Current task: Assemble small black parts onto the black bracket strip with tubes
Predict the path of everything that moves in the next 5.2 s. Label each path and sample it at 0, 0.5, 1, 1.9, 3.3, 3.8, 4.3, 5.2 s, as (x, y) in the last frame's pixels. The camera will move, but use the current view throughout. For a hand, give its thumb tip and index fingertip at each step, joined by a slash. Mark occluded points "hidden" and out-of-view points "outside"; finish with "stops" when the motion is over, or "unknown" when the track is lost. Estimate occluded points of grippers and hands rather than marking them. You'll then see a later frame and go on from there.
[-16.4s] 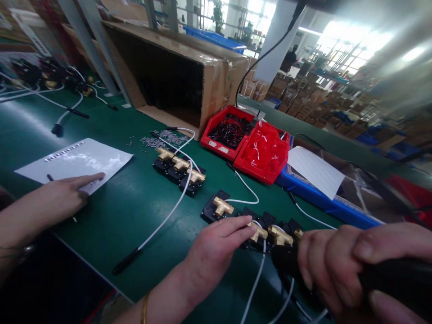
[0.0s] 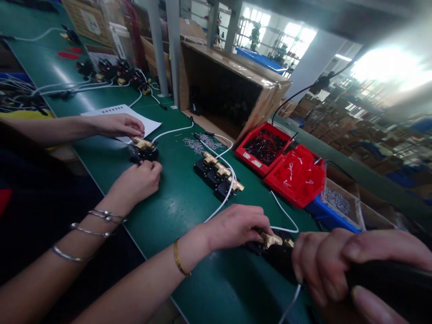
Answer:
black electric screwdriver: (361, 279) (341, 267) (393, 288) outside (273, 196) (300, 217) stops
set of black brass valves with white cables: (269, 245) (267, 243) (263, 242) (268, 248) (284, 249) stops
left hand: (264, 241)/(271, 238) (265, 241)/(271, 240) (263, 237)/(266, 241) (263, 243)/(272, 247) unknown
right hand: (377, 290)/(368, 260) (343, 274)/(341, 246) unknown

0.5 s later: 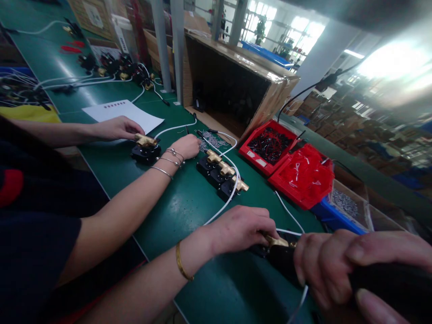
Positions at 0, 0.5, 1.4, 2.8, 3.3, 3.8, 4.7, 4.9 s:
black electric screwdriver: (361, 281) (424, 308) outside (277, 197) (307, 219) stops
set of black brass valves with white cables: (271, 246) (267, 244) (273, 251) (289, 253) stops

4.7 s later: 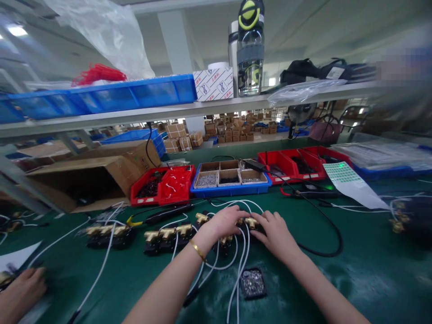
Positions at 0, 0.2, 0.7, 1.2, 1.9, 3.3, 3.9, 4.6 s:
set of black brass valves with white cables: (215, 234) (215, 234) (215, 234) (215, 234) (215, 234) (206, 237) (211, 225) (214, 231)
set of black brass valves with white cables: (248, 227) (249, 232) (252, 227) (261, 228) (262, 226) stops
left hand: (239, 235)/(250, 218) (244, 232)/(248, 227) (243, 225)/(251, 217) (255, 216)/(254, 220) (249, 210)/(246, 210) (207, 229)/(209, 228) (211, 213)/(209, 215) (207, 216)/(204, 216)
right hand: (255, 229)/(251, 216) (255, 232)/(252, 227) (257, 220)/(255, 222) (260, 217)/(262, 219) (265, 202)/(268, 202) (217, 230)/(216, 230) (215, 218)/(218, 216) (218, 216)/(222, 213)

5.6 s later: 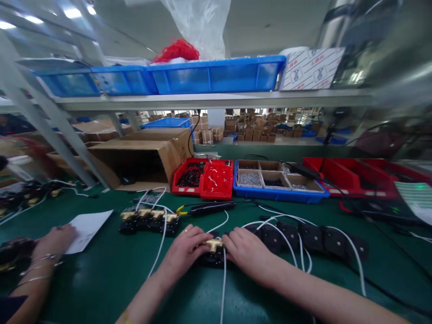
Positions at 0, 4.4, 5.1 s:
set of black brass valves with white cables: (213, 251) (224, 247) (224, 247)
left hand: (209, 244)/(214, 238) (228, 255)/(233, 240) (209, 265)/(211, 263)

